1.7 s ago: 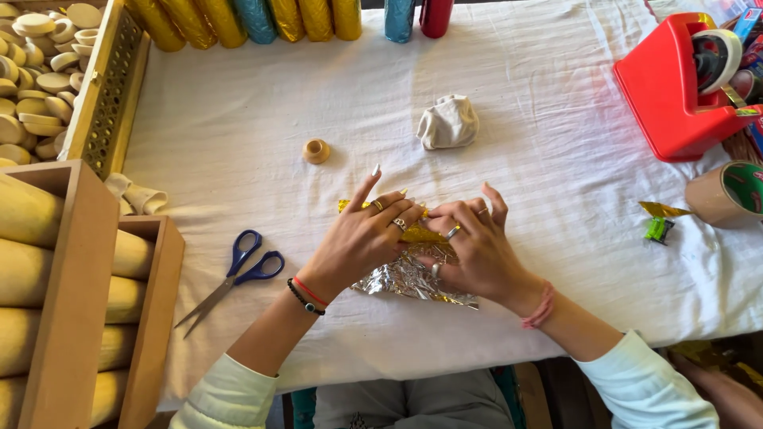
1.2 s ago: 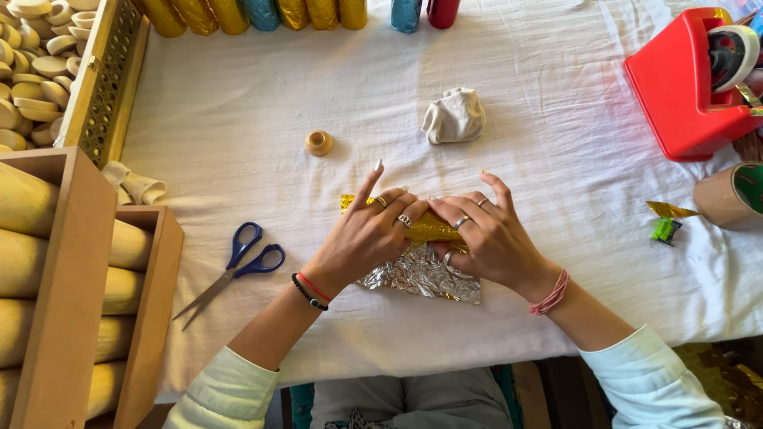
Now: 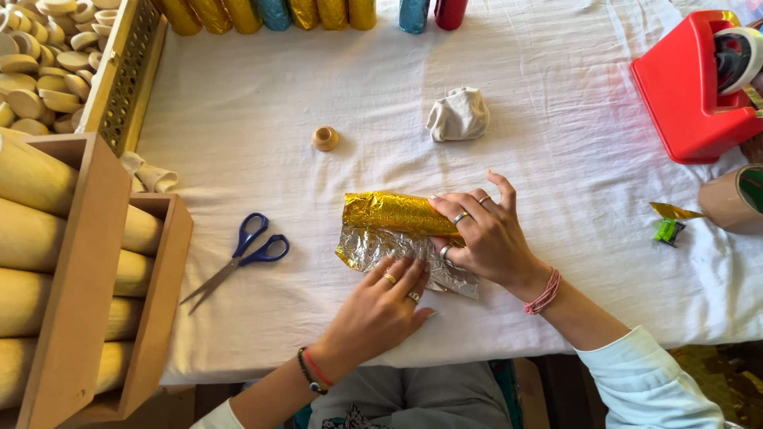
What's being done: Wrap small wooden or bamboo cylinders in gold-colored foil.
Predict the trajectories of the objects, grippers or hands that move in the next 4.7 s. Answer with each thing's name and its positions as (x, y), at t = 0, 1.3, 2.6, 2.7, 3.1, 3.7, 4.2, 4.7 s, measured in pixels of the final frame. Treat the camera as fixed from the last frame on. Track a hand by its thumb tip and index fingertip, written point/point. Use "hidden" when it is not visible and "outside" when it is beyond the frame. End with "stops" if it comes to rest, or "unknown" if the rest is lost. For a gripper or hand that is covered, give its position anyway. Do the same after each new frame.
wooden cylinder: (411, 216) (426, 231) (411, 270) (409, 273) (410, 295) (413, 255) (426, 185) (422, 190)
gold foil sheet with silver back: (405, 238) (416, 244) (411, 270) (407, 273) (410, 295) (413, 255) (426, 185) (422, 190)
left hand: (431, 314)/(422, 271) (418, 244)/(421, 222) (399, 291)/(398, 275) (396, 295)/(398, 274) (389, 317)/(393, 275) (391, 268)/(404, 245) (413, 210)/(410, 169) (412, 208)/(409, 179)
right hand: (436, 238)/(433, 200) (449, 263)/(434, 239) (432, 296)/(429, 253) (428, 306)/(427, 262) (421, 329)/(424, 279) (435, 289)/(440, 245) (444, 210)/(442, 169) (440, 215)/(441, 182)

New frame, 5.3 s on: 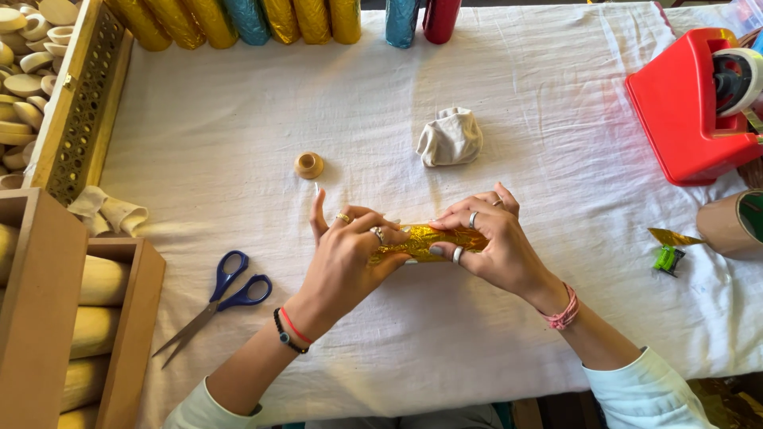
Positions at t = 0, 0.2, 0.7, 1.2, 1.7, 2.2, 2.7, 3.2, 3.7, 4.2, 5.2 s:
wooden cylinder: (420, 242) (418, 241) (420, 246) (410, 218) (431, 291) (445, 224) (447, 227) (427, 219) (410, 233) (408, 241) (404, 244)
gold foil sheet with silver back: (420, 242) (418, 241) (422, 249) (412, 220) (431, 298) (448, 217) (448, 222) (438, 208) (413, 227) (411, 224) (429, 214)
left hand: (405, 260)/(404, 239) (402, 251)/(402, 225) (399, 226)/(369, 209) (426, 265)/(403, 238) (413, 289)/(424, 252) (408, 275)/(409, 215) (428, 298)/(413, 229) (401, 258)/(397, 214) (412, 265)/(394, 213) (425, 275)/(398, 213) (418, 278)/(363, 204)
right hand: (435, 253)/(434, 230) (435, 248)/(435, 229) (443, 250)/(442, 235) (443, 259)/(442, 231) (440, 283)/(442, 243) (470, 244)/(442, 233) (478, 234)/(445, 225) (452, 249)/(447, 228) (431, 259)/(426, 232) (440, 255)/(432, 216) (459, 247)/(492, 196)

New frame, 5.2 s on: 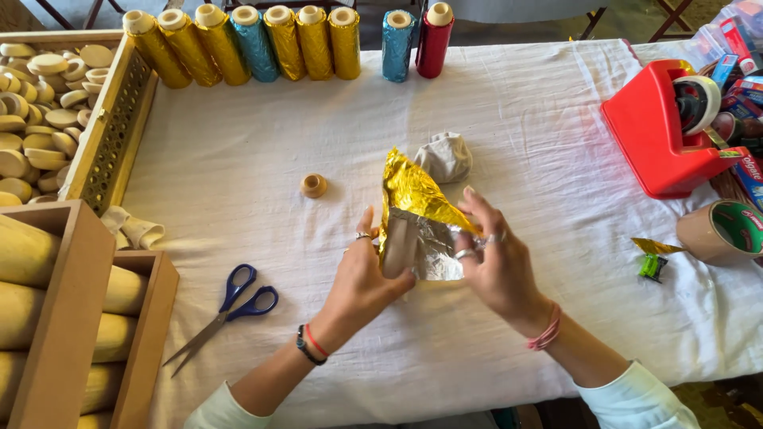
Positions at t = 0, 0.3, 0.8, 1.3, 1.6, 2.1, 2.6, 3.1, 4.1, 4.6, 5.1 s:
wooden cylinder: (401, 243) (378, 243) (384, 237) (375, 220) (372, 221) (377, 223) (381, 226) (384, 226) (386, 220) (385, 226) (396, 231)
gold foil sheet with silver back: (422, 214) (429, 218) (429, 202) (412, 238) (407, 246) (411, 271) (405, 284) (400, 284) (399, 276) (397, 287) (401, 284)
left hand: (413, 274)/(364, 208) (385, 260)/(352, 201) (363, 231)/(369, 216) (378, 242)/(363, 224) (372, 246)/(353, 214) (369, 241)/(355, 211) (368, 250)/(365, 214) (420, 335)/(413, 281) (416, 321)/(413, 281) (369, 247)/(372, 203) (385, 247)/(381, 214)
right hand: (450, 243)/(476, 195) (481, 275)/(502, 227) (386, 281)/(397, 197) (380, 255)/(397, 182) (410, 260)/(415, 192) (417, 366)/(419, 288) (402, 240)/(384, 192) (390, 240)/(384, 208) (386, 238)/(385, 197) (400, 250)/(385, 201) (405, 254)/(396, 230)

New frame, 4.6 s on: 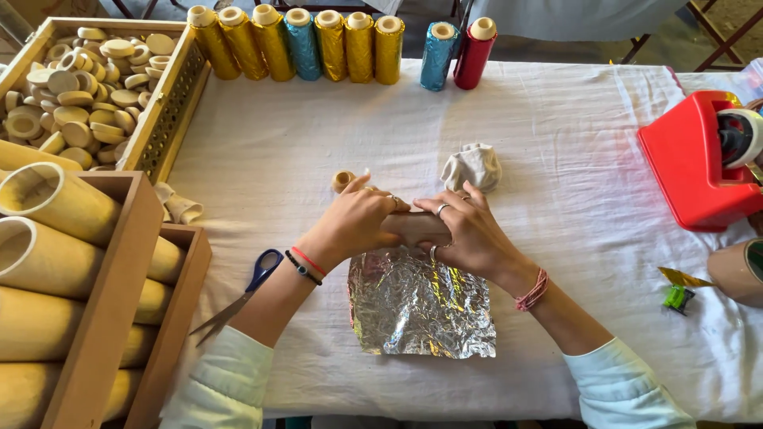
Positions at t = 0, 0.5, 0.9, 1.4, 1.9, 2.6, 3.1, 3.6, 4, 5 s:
wooden cylinder: (415, 228) (427, 233) (428, 239) (419, 246) (424, 262) (424, 276) (426, 290) (428, 317) (433, 338) (446, 211)
gold foil sheet with silver back: (422, 288) (427, 285) (426, 285) (423, 289) (428, 292) (424, 298) (423, 300) (425, 317) (433, 338) (450, 204)
left hand: (397, 247)/(404, 204) (414, 247)/(413, 215) (410, 259)/(417, 235) (410, 259)/(412, 223) (407, 280)/(409, 252) (415, 293)/(410, 264) (420, 299)/(413, 265) (422, 347)/(417, 314) (424, 358)/(416, 325) (453, 250)/(432, 205)
right hand: (429, 252)/(418, 203) (433, 257)/(426, 232) (435, 241)/(433, 221) (426, 270)/(427, 234) (430, 288)/(430, 236) (432, 302)/(434, 255) (436, 322)/(436, 278) (447, 344)/(441, 299) (441, 363)/(441, 308) (569, 310)/(523, 190)

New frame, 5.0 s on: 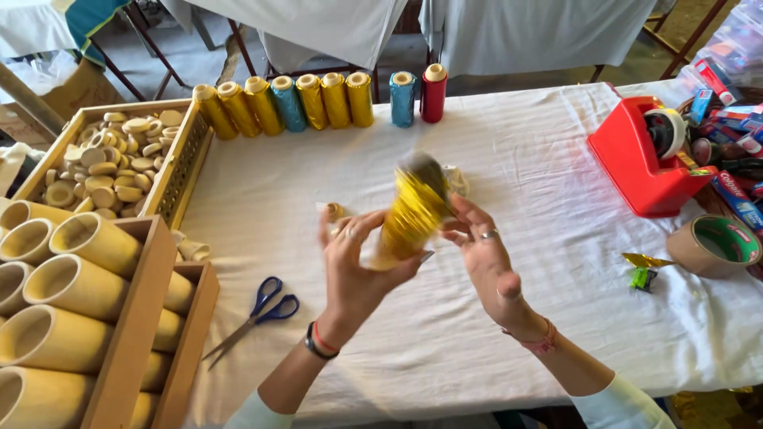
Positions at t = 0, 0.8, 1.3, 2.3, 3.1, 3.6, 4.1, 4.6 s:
wooden cylinder: (409, 220) (424, 313) (380, 234) (415, 246) (409, 253) stops
gold foil sheet with silver back: (411, 214) (427, 318) (374, 228) (416, 238) (412, 245) (410, 248) stops
left hand: (420, 254)/(396, 216) (402, 323)/(425, 278) (354, 220)/(388, 212) (422, 275)/(402, 238) stops
right hand: (509, 287)/(469, 195) (409, 309)/(396, 267) (439, 229)/(393, 245) (413, 279)/(424, 266) (410, 261)/(420, 247) (409, 259)/(417, 245) (408, 260)/(414, 250) (408, 261)/(411, 243)

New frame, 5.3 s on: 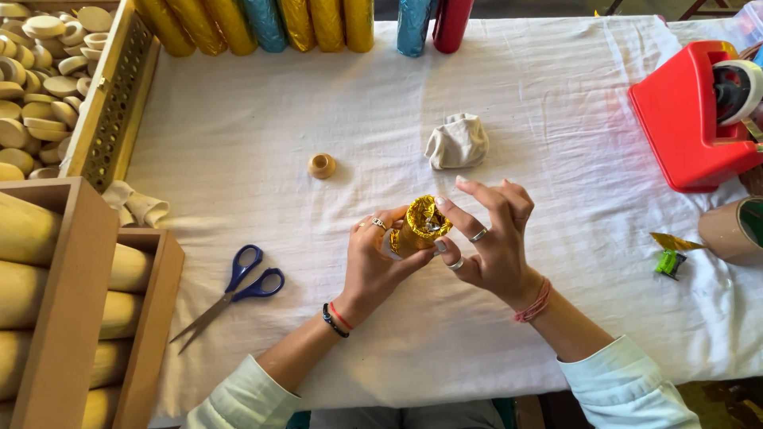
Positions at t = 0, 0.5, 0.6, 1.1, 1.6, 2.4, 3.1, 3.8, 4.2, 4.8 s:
wooden cylinder: (417, 229) (417, 226) (414, 225) (417, 226) (424, 227) (423, 227) (417, 223) (436, 212) (413, 193) (420, 223)
gold foil sheet with silver back: (420, 225) (419, 222) (417, 222) (418, 223) (425, 221) (424, 221) (420, 219) (441, 206) (413, 187) (424, 217)
left hand: (433, 250)/(412, 210) (432, 248)/(411, 209) (432, 248)/(413, 210) (431, 253)/(407, 200) (418, 234)/(418, 225) (419, 235)/(421, 221) (420, 241)/(417, 218) (388, 219)/(390, 183) (427, 249)/(416, 204) (430, 249)/(409, 205)
right hand: (438, 233)/(444, 198) (433, 235)/(433, 209) (434, 236)/(438, 204) (435, 238)/(431, 226) (432, 237)/(437, 210) (444, 234)/(444, 221) (438, 236)/(431, 209) (426, 224)/(426, 204) (443, 234)/(482, 166) (433, 239)/(424, 194)

